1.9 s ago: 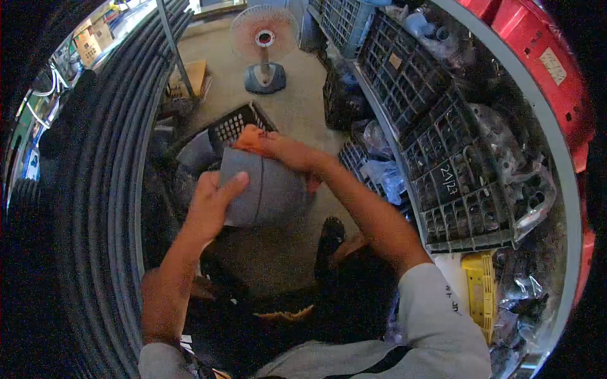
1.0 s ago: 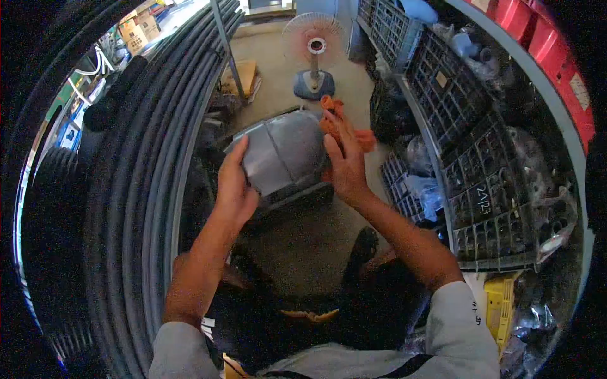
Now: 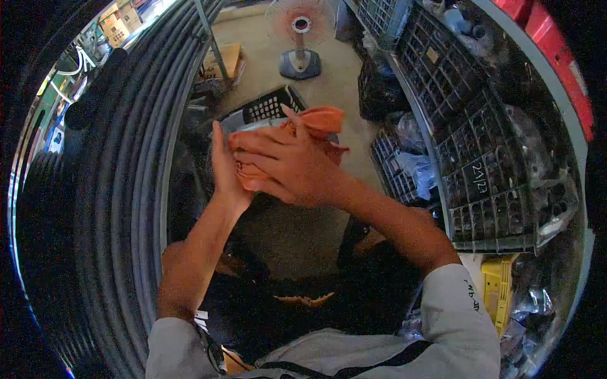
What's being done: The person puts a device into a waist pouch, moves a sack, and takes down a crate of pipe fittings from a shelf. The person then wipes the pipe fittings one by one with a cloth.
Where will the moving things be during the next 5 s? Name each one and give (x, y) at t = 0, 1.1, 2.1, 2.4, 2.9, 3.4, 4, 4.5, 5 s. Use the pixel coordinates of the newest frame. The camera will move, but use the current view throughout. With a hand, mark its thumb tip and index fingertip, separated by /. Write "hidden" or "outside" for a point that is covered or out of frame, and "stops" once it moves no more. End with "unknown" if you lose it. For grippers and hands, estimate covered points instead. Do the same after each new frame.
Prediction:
orange cloth: (289, 144) (257, 152) (279, 155) (270, 190) (229, 138) (263, 122) (265, 125) (234, 123) (274, 164)
grey PVC elbow fitting: (275, 133) (285, 126) (306, 139) (301, 140) (280, 154) (285, 148) (284, 156) (295, 116) (275, 121)
left hand: (226, 125)/(256, 126) (231, 125)/(235, 122) (263, 127)/(263, 118) (271, 127)/(272, 110) (217, 105)/(210, 109) (270, 122)/(258, 106) (269, 121)/(274, 112) (230, 109)/(257, 100) (218, 123)/(244, 112)
right hand: (254, 177)/(246, 149) (310, 116)/(312, 114) (312, 115)/(310, 126) (306, 112)/(300, 122) (308, 116)/(299, 123) (310, 112)/(300, 122) (313, 118)/(306, 126) (351, 86)/(328, 88) (328, 105)/(317, 112)

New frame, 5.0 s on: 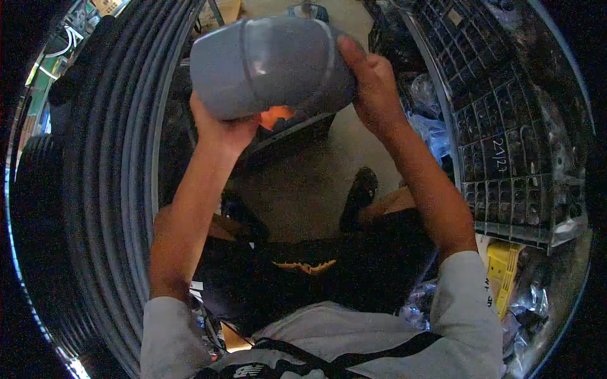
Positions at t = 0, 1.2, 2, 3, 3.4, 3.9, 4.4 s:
orange cloth: (273, 117) (348, 129) (250, 108) (262, 121) (273, 118) (266, 104) (266, 109)
grey PVC elbow fitting: (275, 66) (303, 104) (317, 106) (319, 133) (368, 89) (376, 119) (375, 138)
left hand: (207, 71)/(238, 58) (209, 68)/(244, 63) (288, 101)/(271, 71) (295, 128)/(278, 87) (288, 109)/(281, 90) (280, 104)/(275, 88) (272, 91)/(271, 80)
right hand: (341, 48)/(327, 58) (345, 36)/(335, 13) (307, 97)/(305, 65) (320, 124)/(338, 61) (365, 91)/(383, 59) (369, 129)/(391, 112) (376, 108)/(390, 93)

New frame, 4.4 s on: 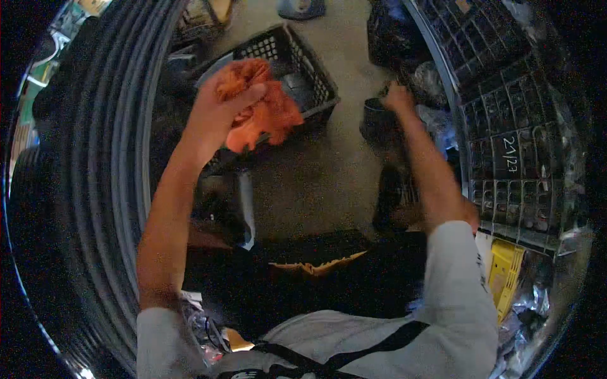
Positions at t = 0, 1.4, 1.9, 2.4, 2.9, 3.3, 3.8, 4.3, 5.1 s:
orange cloth: (256, 106) (297, 88) (277, 176) (257, 145) (279, 161) (272, 169) (279, 111) (276, 141) (311, 158)
left hand: (262, 85)/(262, 72) (182, 58)/(195, 56) (232, 61)/(236, 57) (243, 67)/(255, 58) (239, 95)/(228, 99) (183, 51)/(203, 60) (217, 73)/(218, 80) (219, 82)/(213, 98) (271, 158)/(278, 113)
right hand: (377, 98)/(392, 81) (391, 61)/(397, 62) (352, 163)/(327, 132) (296, 113)/(295, 107) (341, 77)/(350, 85) (329, 130)/(326, 123) (356, 76)/(360, 61) (354, 84)/(360, 78) (359, 67)/(359, 62)

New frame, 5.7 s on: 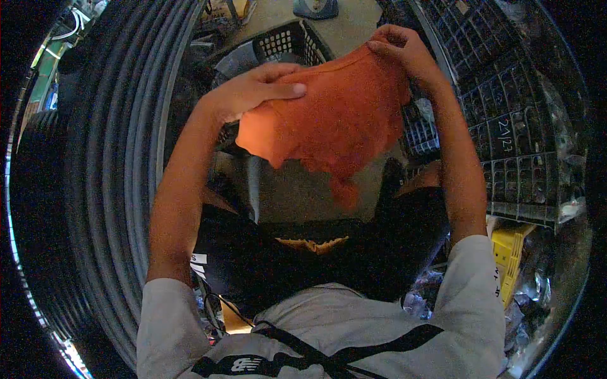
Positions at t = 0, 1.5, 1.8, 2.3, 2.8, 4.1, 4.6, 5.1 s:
orange cloth: (330, 114) (314, 125) (308, 111) (329, 106) (319, 107) (318, 96) (318, 94) (327, 97)
left hand: (305, 84)/(309, 79) (307, 83)/(301, 75) (308, 80)/(303, 63) (310, 72)/(315, 45) (309, 69)/(307, 34) (284, 47)/(283, 30) (282, 47)/(273, 45) (321, 75)/(315, 50)
right hand: (372, 47)/(374, 44) (313, 82)/(316, 88) (309, 79)/(309, 83) (319, 81)/(321, 68) (321, 62)/(321, 51) (343, 36)/(326, 44) (337, 38)/(316, 46) (343, 34)/(321, 45)

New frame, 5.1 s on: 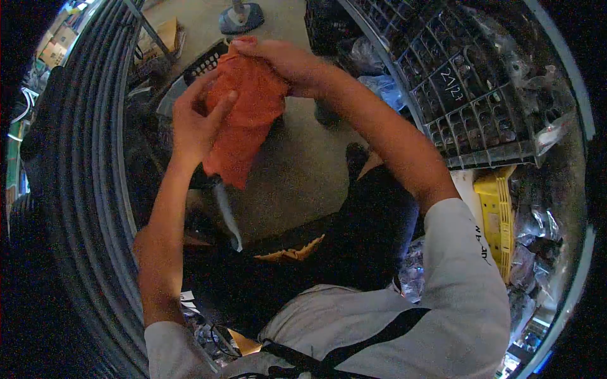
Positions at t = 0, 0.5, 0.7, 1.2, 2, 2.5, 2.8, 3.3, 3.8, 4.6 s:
orange cloth: (243, 112) (250, 112) (246, 113) (259, 119) (224, 115) (217, 102) (223, 103) (220, 109) (210, 95) (222, 107)
left hand: (231, 93)/(221, 71) (231, 93)/(222, 60) (232, 94)/(227, 64) (254, 128)/(255, 108) (215, 102)/(214, 80) (206, 99)/(203, 72) (202, 99)/(203, 84) (201, 98)/(201, 96) (187, 90)/(179, 82) (206, 101)/(209, 81)
right hand: (236, 47)/(223, 65) (253, 40)/(248, 44) (254, 43)/(254, 48) (259, 46)/(261, 48) (234, 92)/(229, 77) (238, 102)/(230, 73) (247, 85)/(252, 78) (241, 72)/(241, 75) (243, 80)/(250, 70) (248, 77)/(229, 54)

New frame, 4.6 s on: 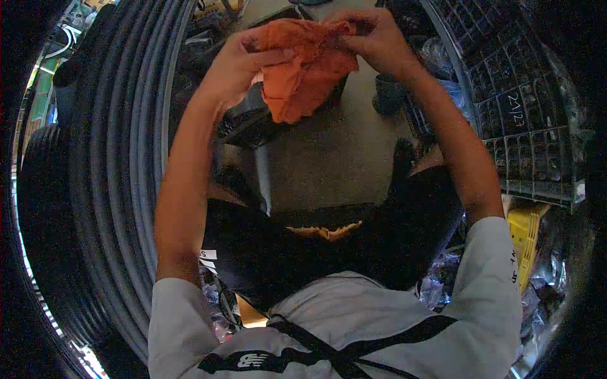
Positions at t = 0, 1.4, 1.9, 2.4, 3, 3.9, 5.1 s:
orange cloth: (303, 66) (306, 46) (317, 43) (321, 61) (348, 31) (329, 31) outside
grey PVC pipe fitting: (250, 99) (250, 99) (250, 99) (250, 99) (250, 99) (231, 96) (236, 19)
left hand: (292, 55)/(297, 36) (264, 37)/(271, 29) (300, 63)/(296, 20) (304, 46)/(310, 29) (247, 82)/(228, 63) (252, 84)/(227, 86) (188, 19)/(202, 28)
right hand: (336, 44)/(319, 17) (356, 25)/(317, 24) (337, 36)/(324, 27) (365, 28)/(304, 26) (342, 25)/(334, 21) (331, 26)/(326, 33) (269, 18)/outside

